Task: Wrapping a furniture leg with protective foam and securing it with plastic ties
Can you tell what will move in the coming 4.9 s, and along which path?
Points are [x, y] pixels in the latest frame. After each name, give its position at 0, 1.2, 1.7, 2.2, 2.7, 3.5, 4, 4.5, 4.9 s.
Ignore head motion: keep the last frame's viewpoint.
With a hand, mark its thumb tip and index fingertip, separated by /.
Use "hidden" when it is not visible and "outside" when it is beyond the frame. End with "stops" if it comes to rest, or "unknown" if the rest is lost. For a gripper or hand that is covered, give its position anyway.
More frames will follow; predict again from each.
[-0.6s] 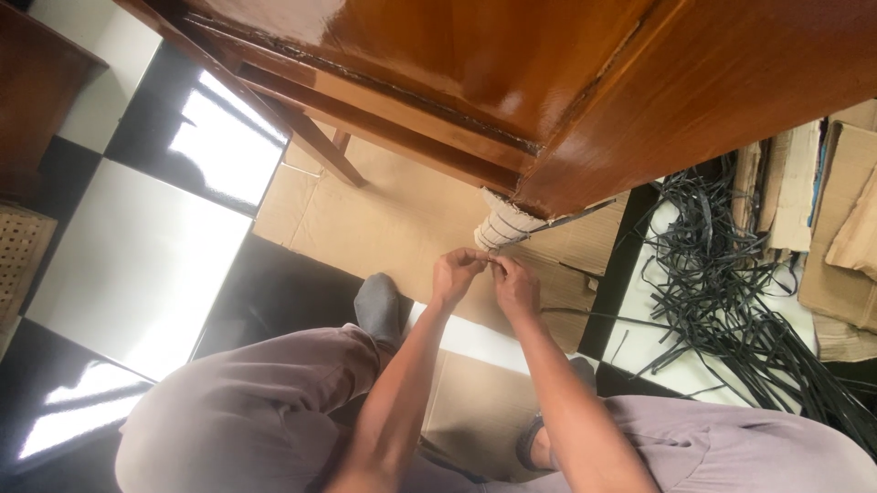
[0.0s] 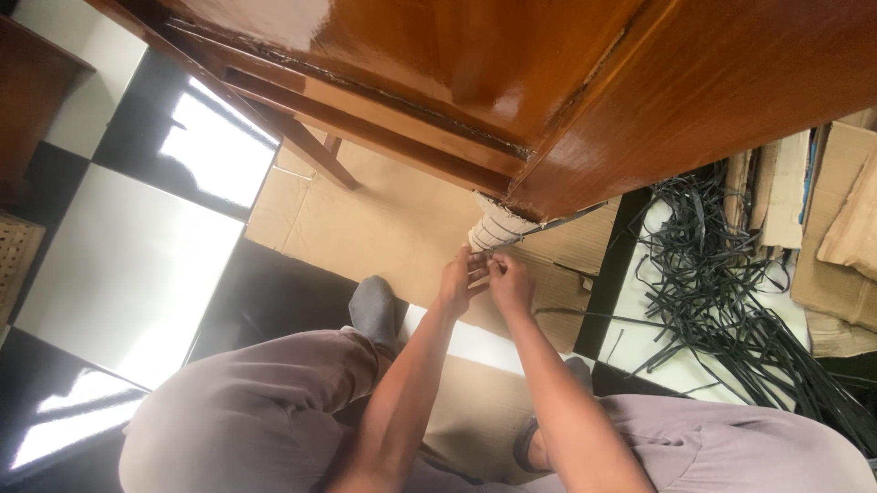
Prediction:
glossy wooden chair: [449, 85] [449, 85] [449, 85] [449, 85] [449, 85] [449, 85] [406, 41] [401, 39] [384, 4]
black plastic tie: [486, 253] [487, 256] [485, 252] [483, 252] [485, 257] [458, 100] stops
large flat cardboard sheet: [411, 230] [411, 230] [411, 230] [411, 230] [411, 230] [411, 230] [411, 230] [411, 230] [408, 189]
left hand: [464, 243]/[483, 254] [484, 268]/[485, 261] [477, 260]/[477, 257] [475, 255]/[471, 254] [479, 265]/[484, 261] [354, 159]/[348, 143] outside [114, 16]/outside outside
right hand: [492, 264]/[491, 262] [496, 268]/[485, 264] [492, 266]/[490, 271] [491, 258]/[487, 265] [477, 265]/[473, 265] [575, 222]/[595, 183] [517, 189]/[579, 160] [481, 173]/[553, 164] [479, 105]/[551, 79]

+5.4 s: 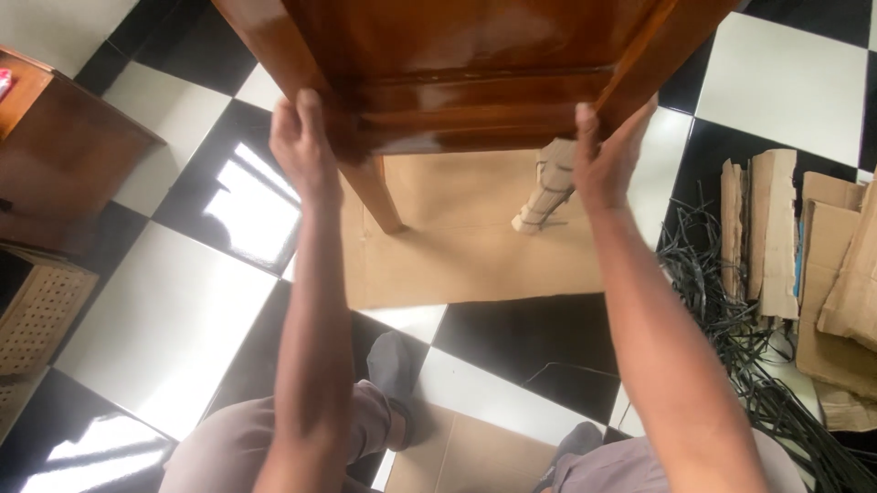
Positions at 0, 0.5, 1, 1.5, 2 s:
glossy wooden chair: [466, 68] [437, 85] [475, 126] [445, 128] [420, 117]
large flat cardboard sheet: [473, 212] [466, 231] [457, 269] [484, 258] [469, 246]
left hand: [313, 98]/[321, 100] [447, 215]/[440, 205] [604, 271]/[562, 219] [632, 294]/[597, 251] [551, 384]/[560, 368]
right hand: [586, 111]/[649, 88] [634, 69]/[646, 72] [623, 177]/[610, 174] [597, 299]/[583, 302] [619, 385]/[624, 381]

